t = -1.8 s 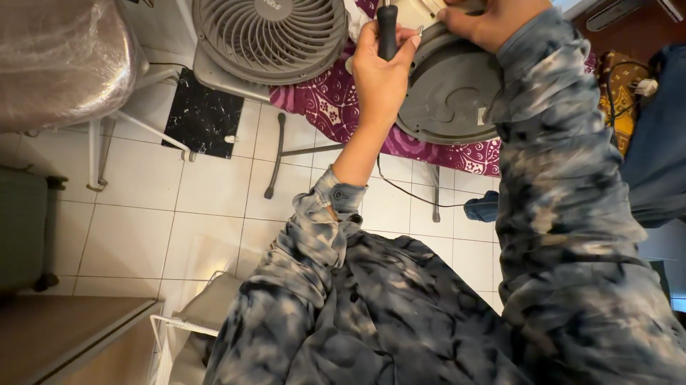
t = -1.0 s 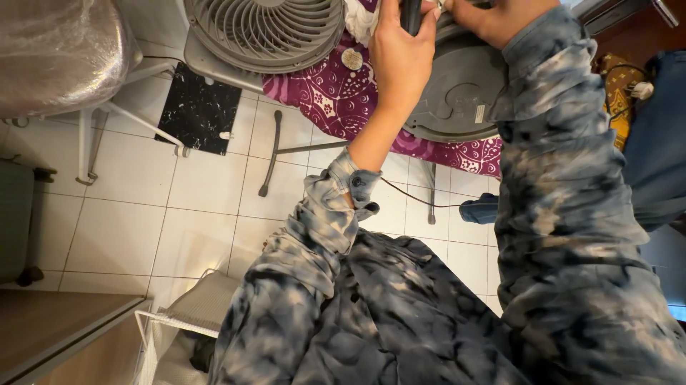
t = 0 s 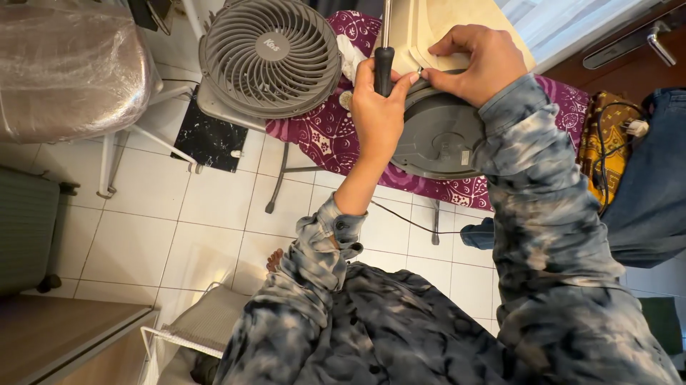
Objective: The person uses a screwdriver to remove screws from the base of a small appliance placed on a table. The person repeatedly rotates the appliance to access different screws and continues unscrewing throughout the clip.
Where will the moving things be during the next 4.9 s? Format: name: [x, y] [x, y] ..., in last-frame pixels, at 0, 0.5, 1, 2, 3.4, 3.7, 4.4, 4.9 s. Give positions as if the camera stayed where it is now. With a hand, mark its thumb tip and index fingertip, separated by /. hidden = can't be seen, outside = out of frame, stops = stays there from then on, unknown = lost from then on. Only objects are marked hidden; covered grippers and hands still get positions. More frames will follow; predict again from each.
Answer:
black-handled screwdriver: [384, 53] [386, 49] [389, 130] [399, 163] [410, 150] [417, 146] [425, 148] [428, 148]
cream appliance body with round gray base: [445, 80] [449, 76] [465, 82] [471, 79] [472, 82] [471, 82] [480, 84] [481, 86]
small metal screw: [420, 72] [424, 68] [436, 74] [434, 78] [440, 79] [439, 76] [450, 79] [450, 79]
left hand: [414, 75]/[389, 67] [417, 71]/[392, 63] [394, 142]/[401, 141] [392, 176]/[412, 175] [411, 172]/[389, 149] [412, 179]/[401, 141] [425, 180]/[420, 150] [417, 192]/[432, 147]
right hand: [429, 75]/[440, 49] [428, 75]/[439, 50] [438, 78]/[449, 53] [436, 85]/[446, 64] [438, 82]/[448, 63] [439, 82]/[448, 63] [445, 107]/[443, 70] [438, 106]/[431, 93]

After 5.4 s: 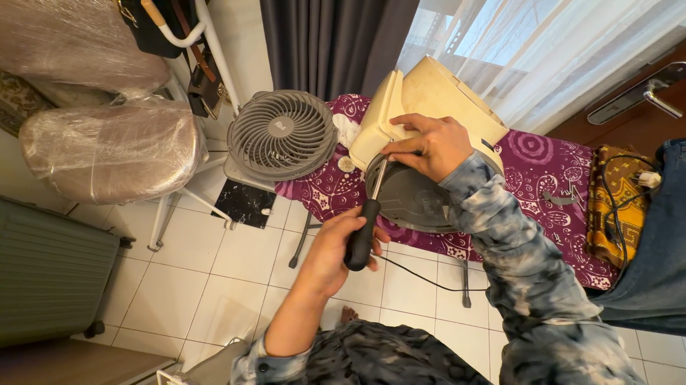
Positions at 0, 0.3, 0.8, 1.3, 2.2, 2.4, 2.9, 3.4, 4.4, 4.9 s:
black-handled screwdriver: [371, 205] [368, 201] [366, 194] [369, 201] [373, 191] [377, 194] [369, 200] [371, 196] [367, 197] [363, 204]
left hand: [363, 212]/[379, 211] [368, 224]/[362, 201] [362, 234]/[362, 194] [360, 213]/[352, 191] [378, 232]/[370, 193] [381, 223]/[373, 198] [373, 230]/[362, 219] [381, 221]/[361, 196] [368, 221]/[369, 194] [355, 210]/[372, 209]
right hand: [394, 161]/[386, 151] [397, 156]/[390, 125] [395, 157]/[380, 136] [389, 159]/[382, 150] [390, 162]/[381, 150] [393, 159]/[383, 150] [391, 162]/[383, 121] [391, 158]/[379, 151] [395, 166]/[377, 125] [398, 143]/[398, 125]

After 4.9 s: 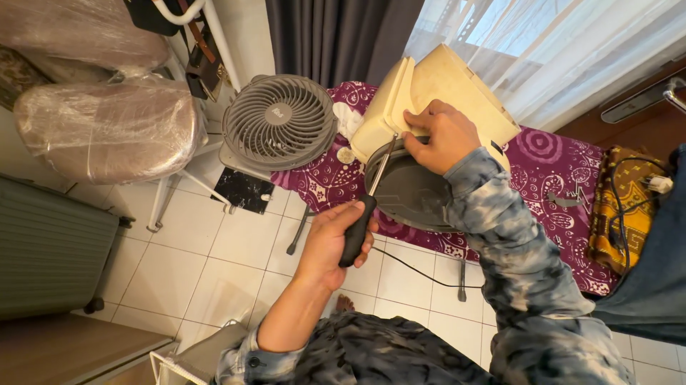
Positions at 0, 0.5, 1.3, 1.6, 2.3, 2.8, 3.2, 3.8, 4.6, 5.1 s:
black-handled screwdriver: [368, 200] [375, 187] [380, 199] [373, 189] [369, 198] [376, 187] [370, 197] [375, 189] [363, 188] [366, 190]
left hand: [359, 206]/[376, 205] [377, 217]/[371, 180] [374, 209]/[390, 210] [369, 214]/[359, 199] [352, 205]/[380, 206] [369, 211]/[364, 182] [356, 206]/[374, 202] [376, 211]/[359, 184] [366, 200]/[356, 199] [357, 213]/[363, 188]
right hand: [406, 137]/[407, 119] [405, 142]/[407, 117] [405, 166]/[404, 114] [407, 161]/[403, 116] [408, 161]/[406, 116] [405, 159]/[403, 115] stops

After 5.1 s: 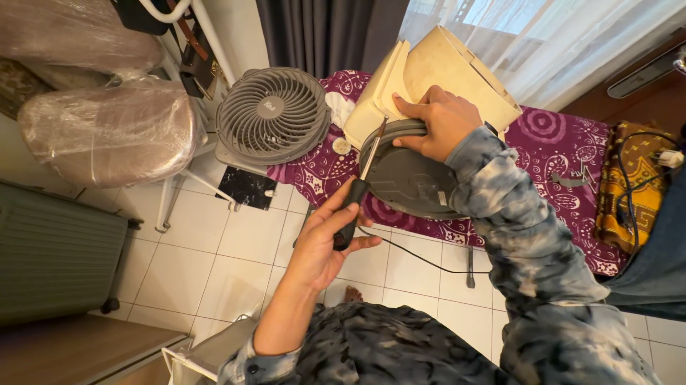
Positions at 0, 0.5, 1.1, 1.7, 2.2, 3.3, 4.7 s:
left hand: [352, 207]/[358, 181] [355, 197]/[359, 201] [343, 203]/[351, 181] [356, 204]/[353, 169] [338, 203]/[349, 185] [341, 201]/[356, 193] [357, 192]/[350, 172]

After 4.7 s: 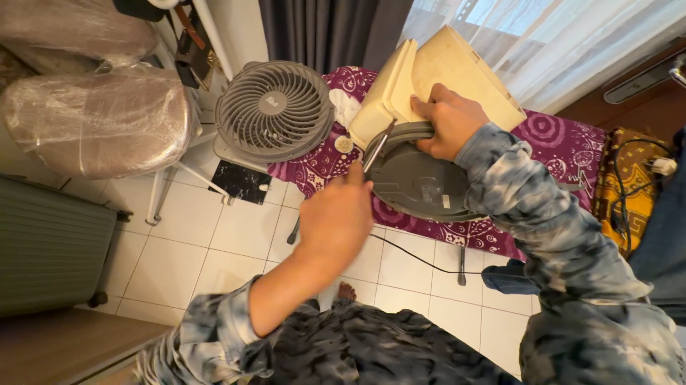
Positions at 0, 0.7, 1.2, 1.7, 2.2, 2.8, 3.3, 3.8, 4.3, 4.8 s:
black-handled screwdriver: [364, 170] [364, 185] [361, 183] [361, 183] [363, 165] [366, 179] [359, 181] [367, 160] [359, 174] [364, 161]
left hand: [364, 190]/[357, 170] [349, 183]/[373, 188] [344, 184]/[370, 186] [345, 183]/[372, 185] [358, 180]/[350, 174] [368, 201]/[360, 155] [364, 185]/[368, 199] [355, 192]/[354, 156] [339, 169]/[363, 181] [359, 184]/[344, 172]

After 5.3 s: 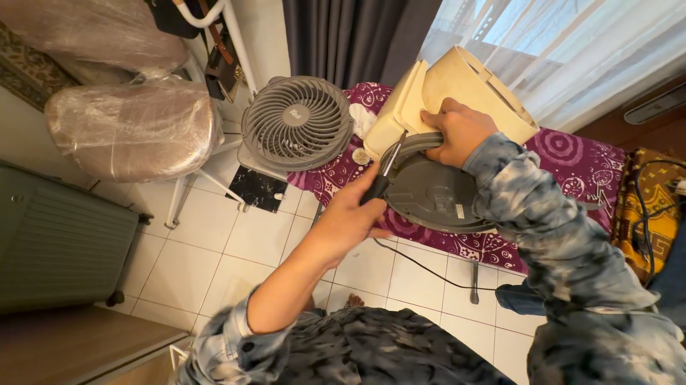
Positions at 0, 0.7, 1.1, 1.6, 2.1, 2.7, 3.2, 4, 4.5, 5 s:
black-handled screwdriver: [383, 176] [377, 168] [322, 205] [327, 246] [509, 295] [514, 279] [412, 270] [312, 227] [320, 221] [326, 208]
small metal screw: hidden hidden hidden hidden hidden hidden [440, 237] [364, 178] [370, 174] [378, 168]
left hand: [386, 201]/[388, 166] [368, 198]/[369, 167] [325, 220]/[323, 197] [326, 262]/[329, 243] [506, 309]/[508, 291] [519, 295]/[514, 275] [416, 288]/[415, 263] [312, 242]/[314, 222] [317, 236]/[321, 217] [323, 222]/[326, 203]
right hand: [427, 154]/[422, 115] [428, 156]/[421, 119] [409, 165]/[422, 116] [382, 229]/[383, 214] [579, 259]/[593, 257] [576, 261]/[582, 265] [451, 247]/[449, 242] [370, 178]/[368, 179] [375, 175]/[372, 174] [384, 173]/[378, 167]

